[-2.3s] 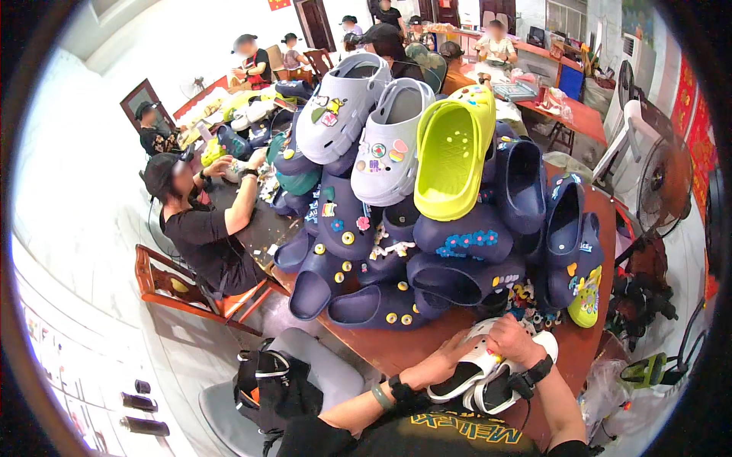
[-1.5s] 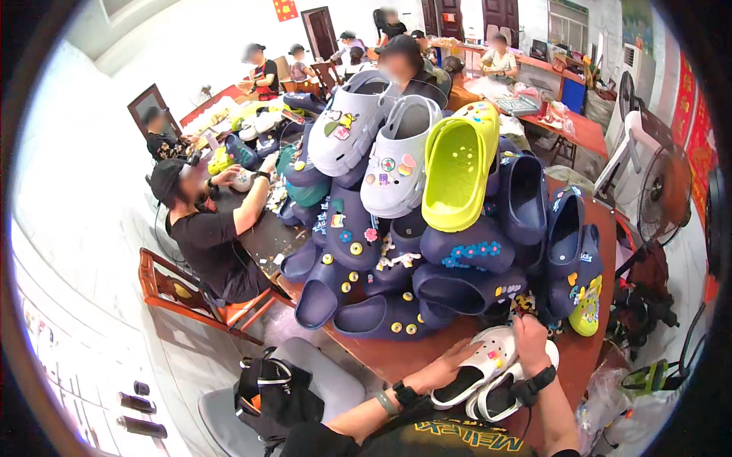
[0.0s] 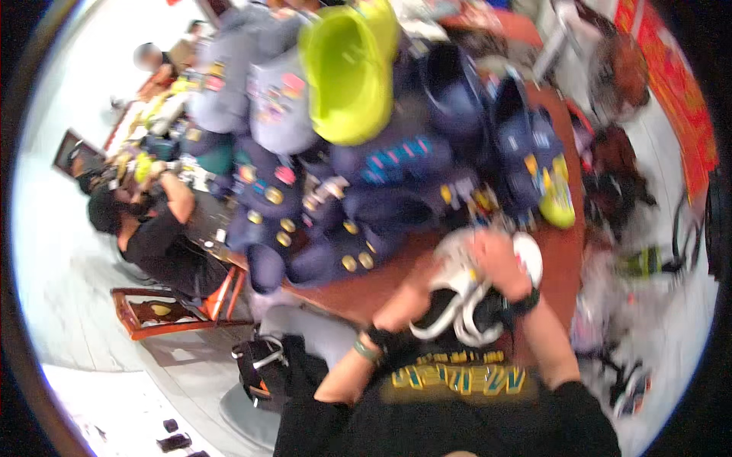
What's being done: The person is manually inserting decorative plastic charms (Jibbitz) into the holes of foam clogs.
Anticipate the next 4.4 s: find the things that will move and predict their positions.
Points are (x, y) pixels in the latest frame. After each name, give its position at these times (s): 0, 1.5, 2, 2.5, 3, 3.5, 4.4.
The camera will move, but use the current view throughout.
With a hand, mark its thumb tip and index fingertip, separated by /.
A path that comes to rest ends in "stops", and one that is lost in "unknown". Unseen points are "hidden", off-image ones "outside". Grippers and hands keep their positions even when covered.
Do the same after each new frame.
left hand: (423, 289)/(442, 260) (426, 294)/(443, 261) (414, 291)/(433, 261) (441, 289)/(445, 257) (440, 290)/(446, 257) (442, 285)/(442, 257) (426, 288)/(436, 260)
right hand: (465, 245)/(470, 247) (470, 290)/(472, 276) (468, 288)/(471, 280) (473, 294)/(475, 283) (473, 294)/(475, 286) (472, 297)/(476, 293) (525, 261)/(521, 245)

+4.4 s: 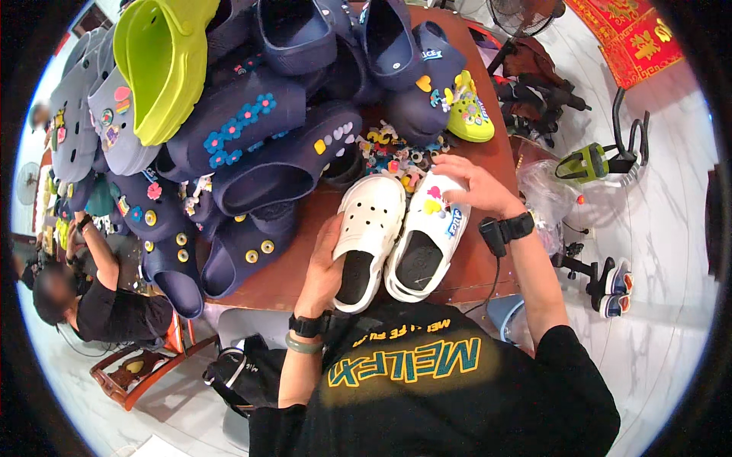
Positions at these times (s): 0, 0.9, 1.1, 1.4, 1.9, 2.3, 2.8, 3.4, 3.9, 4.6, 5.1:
right hand: (447, 191)/(437, 174) (415, 199)/(427, 193) (419, 195)/(431, 195) (424, 192)/(437, 194) (421, 170)/(420, 172) (416, 218)/(425, 211) (411, 210)/(427, 212) (417, 204)/(429, 207) (430, 148)/(427, 154) (437, 226)/(440, 206) (426, 209)/(438, 206)

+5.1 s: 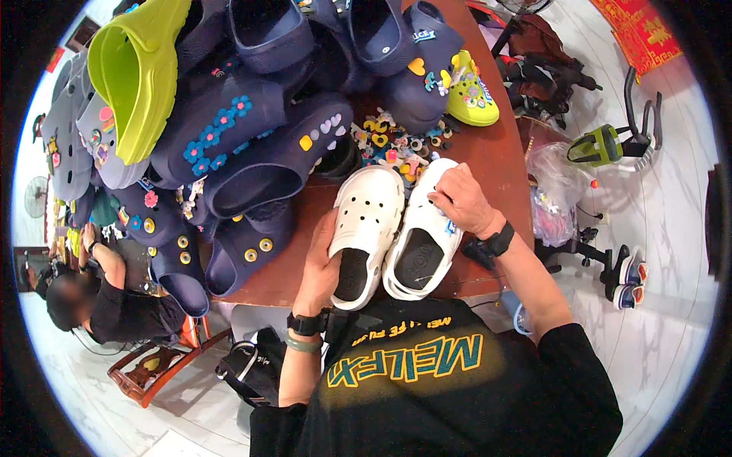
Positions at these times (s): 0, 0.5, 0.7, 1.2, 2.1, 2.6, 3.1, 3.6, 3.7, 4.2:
small red and white charm: hidden hidden hidden hidden (473, 195) (471, 162) stops
small round lavender charm: (441, 212) (441, 212) (441, 212) (441, 212) (441, 212) (441, 212) (435, 203) (473, 180) (474, 176) hidden
left hand: (340, 250)/(337, 214) (337, 250)/(336, 213) (338, 249)/(337, 212) (341, 249)/(336, 210) (393, 248)/(392, 227) stops
right hand: (428, 201)/(441, 197) (424, 201)/(443, 201) (424, 201)/(443, 203) (435, 196)/(446, 198) (463, 193)/(468, 195) (444, 208)/(438, 189) (434, 210)/(431, 201) (472, 177)/(461, 177) (474, 173)/(464, 171) (436, 231)/(443, 221)

